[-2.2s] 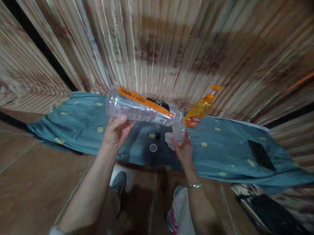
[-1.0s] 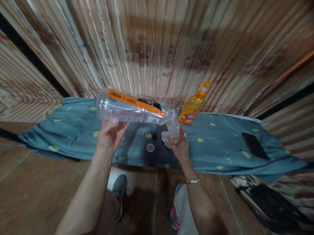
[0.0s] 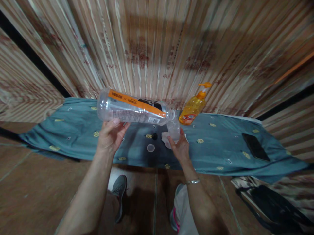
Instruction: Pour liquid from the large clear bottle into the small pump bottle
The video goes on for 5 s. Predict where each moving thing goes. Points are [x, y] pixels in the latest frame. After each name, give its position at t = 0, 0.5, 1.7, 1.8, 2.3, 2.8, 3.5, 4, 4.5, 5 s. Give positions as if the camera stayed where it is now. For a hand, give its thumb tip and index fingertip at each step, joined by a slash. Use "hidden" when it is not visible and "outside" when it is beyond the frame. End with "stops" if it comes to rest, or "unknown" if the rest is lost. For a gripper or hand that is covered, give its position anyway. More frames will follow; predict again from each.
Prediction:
large clear bottle with orange label: [134, 108] [135, 108] [135, 109] [135, 109] [137, 109] [137, 109] [140, 111] [144, 110] [141, 111] [139, 111]
left hand: [123, 119]/[116, 115] [124, 119]/[116, 113] [123, 119]/[116, 117] [123, 119]/[116, 116] [124, 119]/[118, 119] [126, 120]/[119, 114] [127, 122]/[121, 113] [133, 121]/[125, 116] [129, 121]/[122, 119] [128, 121]/[122, 116]

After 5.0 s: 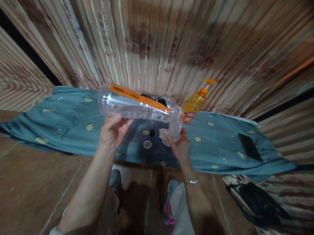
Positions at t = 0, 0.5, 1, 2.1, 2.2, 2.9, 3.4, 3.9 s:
large clear bottle with orange label: [137, 104] [136, 104] [135, 104] [133, 104] [133, 104] [132, 103] stops
left hand: [124, 115]/[118, 109] [123, 115]/[116, 110] [121, 115]/[113, 118] [120, 115]/[111, 112] [120, 115]/[112, 111] [118, 114]/[110, 111] [118, 114]/[108, 107] [117, 113]/[108, 108]

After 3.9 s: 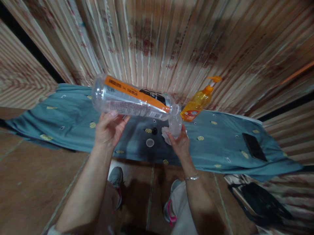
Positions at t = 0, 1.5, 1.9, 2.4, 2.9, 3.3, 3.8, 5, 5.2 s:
left hand: [120, 111]/[111, 105] [120, 111]/[111, 100] [120, 111]/[109, 102] [122, 112]/[110, 98] [120, 110]/[111, 102] [120, 111]/[110, 98] [120, 110]/[110, 102] [119, 112]/[109, 105] [118, 113]/[106, 103]

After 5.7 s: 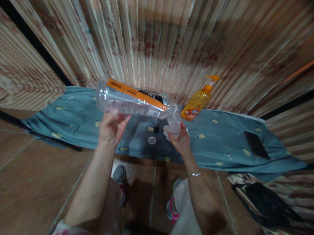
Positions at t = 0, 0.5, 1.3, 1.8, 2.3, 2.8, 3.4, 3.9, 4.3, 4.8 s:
left hand: [121, 110]/[113, 109] [121, 110]/[114, 106] [122, 109]/[116, 105] [122, 108]/[114, 102] [122, 109]/[113, 100] [123, 109]/[113, 100] [122, 108]/[114, 103] [121, 109]/[113, 102] [122, 110]/[112, 108] [121, 109]/[113, 103]

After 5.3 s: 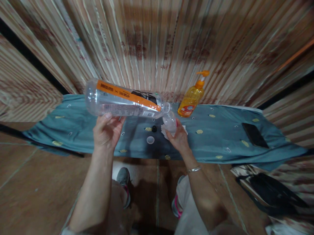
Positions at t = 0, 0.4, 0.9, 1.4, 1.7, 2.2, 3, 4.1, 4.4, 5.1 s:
left hand: [114, 112]/[107, 108] [115, 112]/[106, 106] [115, 112]/[106, 105] [115, 111]/[105, 107] [114, 111]/[105, 105] [115, 112]/[105, 106] [113, 111]/[102, 102] stops

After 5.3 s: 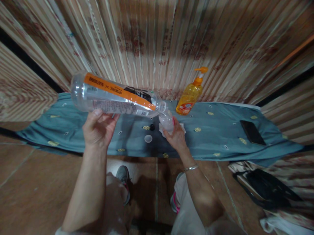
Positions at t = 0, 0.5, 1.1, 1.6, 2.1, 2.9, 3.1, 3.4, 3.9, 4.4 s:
left hand: [107, 109]/[99, 101] [106, 104]/[99, 100] [107, 105]/[101, 104] [106, 104]/[102, 98] [107, 104]/[104, 93] [109, 105]/[103, 98] [109, 104]/[103, 100] [109, 105]/[101, 96] [109, 105]/[102, 97] [109, 105]/[102, 101]

